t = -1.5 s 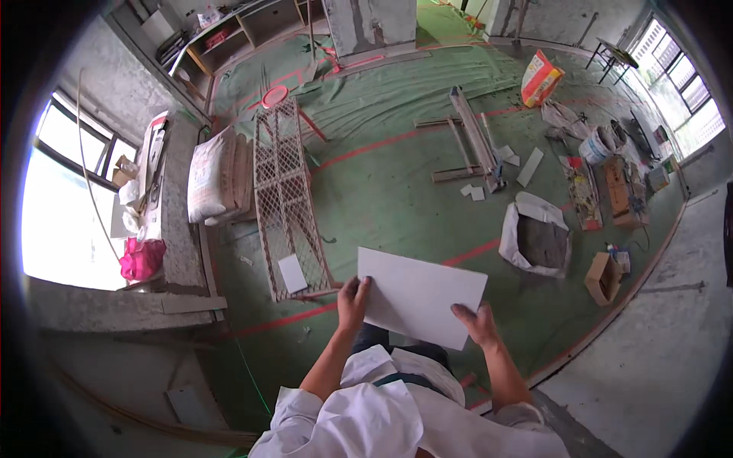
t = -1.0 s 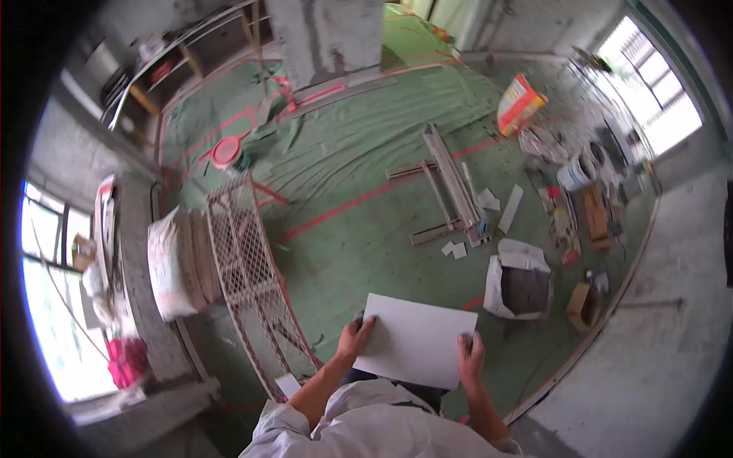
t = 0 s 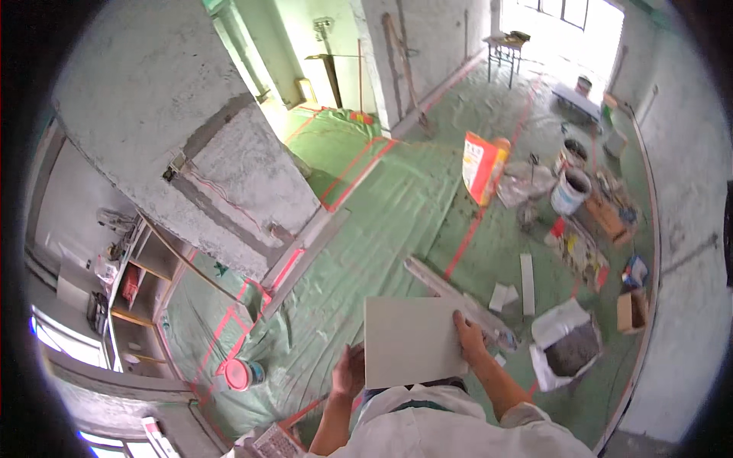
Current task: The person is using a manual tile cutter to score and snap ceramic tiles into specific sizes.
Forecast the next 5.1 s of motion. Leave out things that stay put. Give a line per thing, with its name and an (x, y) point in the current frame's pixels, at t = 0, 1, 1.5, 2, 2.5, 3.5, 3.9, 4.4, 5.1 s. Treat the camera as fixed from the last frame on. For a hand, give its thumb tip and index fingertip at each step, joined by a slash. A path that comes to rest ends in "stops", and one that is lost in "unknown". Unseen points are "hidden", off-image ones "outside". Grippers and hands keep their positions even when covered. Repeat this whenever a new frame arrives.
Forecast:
large white ceramic tile: (415, 341) (477, 206) (520, 182) (547, 225) (524, 275) (500, 302) (490, 312) (486, 316) (488, 319)
left hand: (353, 346)/(370, 343) (451, 153)/(459, 175) (511, 156)/(504, 165) (551, 213)/(543, 212) (531, 262)/(525, 258) (512, 290)/(505, 289) (508, 295)/(505, 296) (501, 303)/(496, 300) (484, 339)/(478, 349)
right hand: (452, 314)/(449, 322) (498, 246)/(484, 251) (528, 212)/(516, 217) (478, 268)/(474, 265) (450, 292)/(448, 287) (450, 310)/(446, 305) (443, 314)/(439, 311) (425, 306)/(423, 306) (422, 301)/(418, 305)

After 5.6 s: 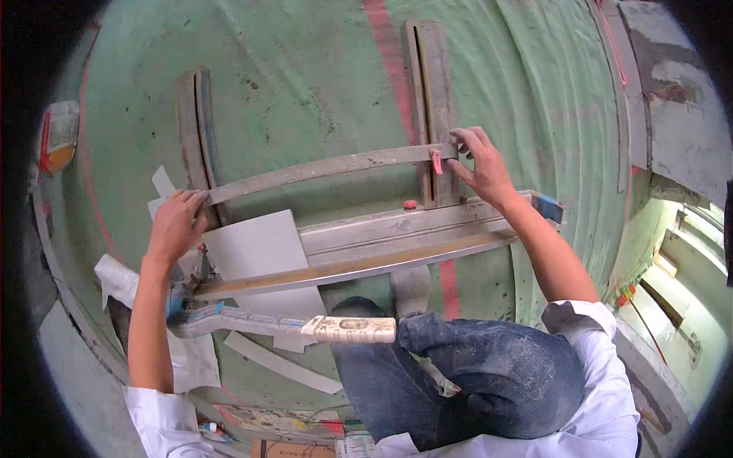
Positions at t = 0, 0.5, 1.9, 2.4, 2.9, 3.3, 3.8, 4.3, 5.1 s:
tile cutter's metal guide bar: (326, 166) (326, 154) (303, 153) (263, 157) (304, 147) (300, 151) (293, 147) (298, 151) (321, 146)
left hand: (202, 220)/(200, 192) (193, 203)/(191, 183) (168, 199)/(165, 184) (297, 229)/(274, 178) (299, 225)/(287, 193) (295, 223)/(290, 201) (290, 219)/(289, 206) (293, 232)/(283, 221) (272, 241)/(274, 185)
right hand: (455, 163)/(454, 134) (457, 149)/(457, 128) (447, 144)/(445, 117) (261, 155)/(252, 141) (223, 175)/(218, 163) (222, 178)/(217, 164) (219, 175)/(216, 163) (207, 190)/(220, 165) (351, 105)/(344, 96)

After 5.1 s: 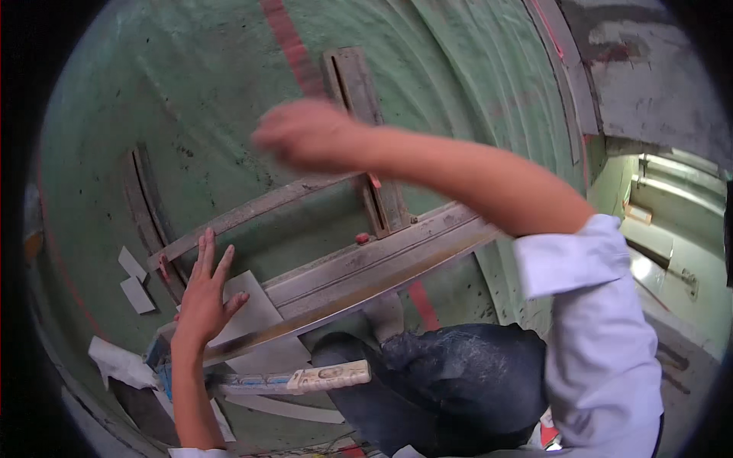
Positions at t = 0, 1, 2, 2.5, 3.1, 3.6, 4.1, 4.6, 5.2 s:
large white ceramic tile: (252, 326) (252, 326) (252, 326) (232, 306) (224, 297) (225, 301) (226, 300) (228, 309) (227, 317)
tile cutter's metal guide bar: (263, 204) (282, 195) (228, 225) stops
tile cutter's blue and silver lever handle: (275, 382) (275, 382) (275, 382) (275, 382) (275, 382) (275, 382) (243, 390) (356, 310) (356, 270)
left hand: (243, 301)/(231, 248) (274, 283)/(261, 237) (256, 395)/(260, 388) (255, 361)/(260, 351) (246, 355)/(255, 344) (247, 349)/(258, 340) (246, 348)/(249, 336) (246, 352)/(248, 334) (249, 355)/(252, 340)
right hand: (283, 156)/(275, 148) (395, 166)/(389, 143) (289, 252)/(288, 240) (257, 240)/(264, 238) (250, 228)/(252, 225) (278, 319)/(275, 307) (314, 398)/(259, 376) (459, 307)/(416, 292) (458, 270)/(423, 258)

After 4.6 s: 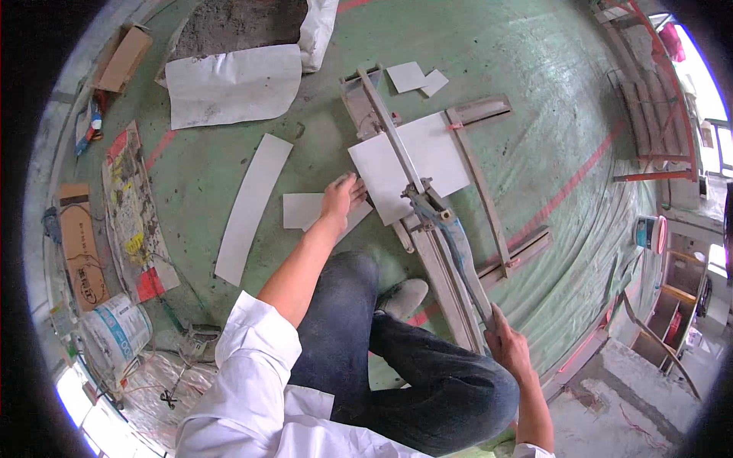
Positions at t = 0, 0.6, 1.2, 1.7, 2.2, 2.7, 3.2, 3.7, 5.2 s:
large white ceramic tile: (410, 166) (409, 166) (407, 165) (436, 158) (436, 158) (427, 161) (421, 171) (390, 181) (390, 168)
white tile offcut: hidden hidden hidden (387, 183) (339, 198) (280, 222) stops
tile cutter's blue and silver lever handle: (467, 273) (467, 268) (425, 186) (432, 177) (426, 175) (421, 204) stops
left hand: (352, 172)/(354, 174) (354, 176)/(357, 179) (348, 177)/(355, 183) (370, 181)/(371, 185) (317, 192)/(313, 195) (266, 213)/(262, 206) (384, 203)/(385, 197) (343, 177)/(342, 179) (447, 115)/(463, 114)
right hand: (488, 335)/(497, 303) (482, 332)/(489, 306) (450, 249)/(460, 213) (450, 242)/(462, 219) (447, 222)/(450, 209) (458, 192)/(454, 192) (440, 213)/(432, 221) (438, 220)/(433, 222) (502, 278)/(514, 270)

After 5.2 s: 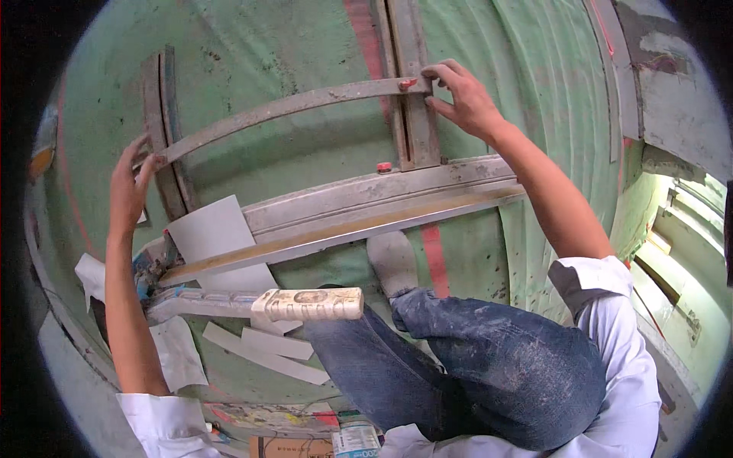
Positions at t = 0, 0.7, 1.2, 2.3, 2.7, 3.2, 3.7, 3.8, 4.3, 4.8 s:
tile cutter's metal guide bar: (286, 105) (294, 148) (292, 151) (298, 146) (298, 146) (308, 132) (296, 134) (295, 134) (289, 128) (286, 133)
left hand: (156, 170)/(155, 141) (165, 204)/(161, 185) (164, 209)/(162, 193) (153, 304)/(144, 295) (339, 256)/(330, 233) (336, 199)/(315, 180) (333, 186)/(311, 173) (335, 186)/(313, 172) (322, 182)/(303, 173) (320, 187)/(304, 178)
right hand: (428, 98)/(424, 72) (434, 144)/(430, 121) unknown

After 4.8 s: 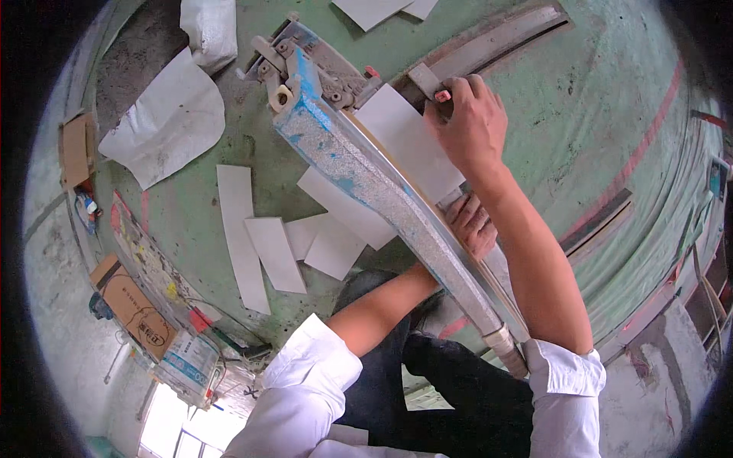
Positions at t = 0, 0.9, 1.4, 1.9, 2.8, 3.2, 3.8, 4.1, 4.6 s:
tile cutter's metal guide bar: (498, 163) (490, 166) (491, 165) (489, 180) (491, 189) (495, 188) (481, 171) stops
left hand: (489, 233)/(492, 217) (487, 229)/(492, 213) (486, 226)/(501, 203) (479, 226)/(499, 198) (484, 222)/(507, 204) (486, 224)/(510, 206) (459, 258)/(476, 236) (310, 208)/(312, 208) (317, 187)/(321, 184)
right hand: (437, 97)/(450, 95) (426, 109)/(442, 94) (433, 86)/(445, 99) (486, 122)/(493, 114) (537, 286)/(550, 275) (539, 288)/(553, 276) (562, 258)/(550, 268) stops

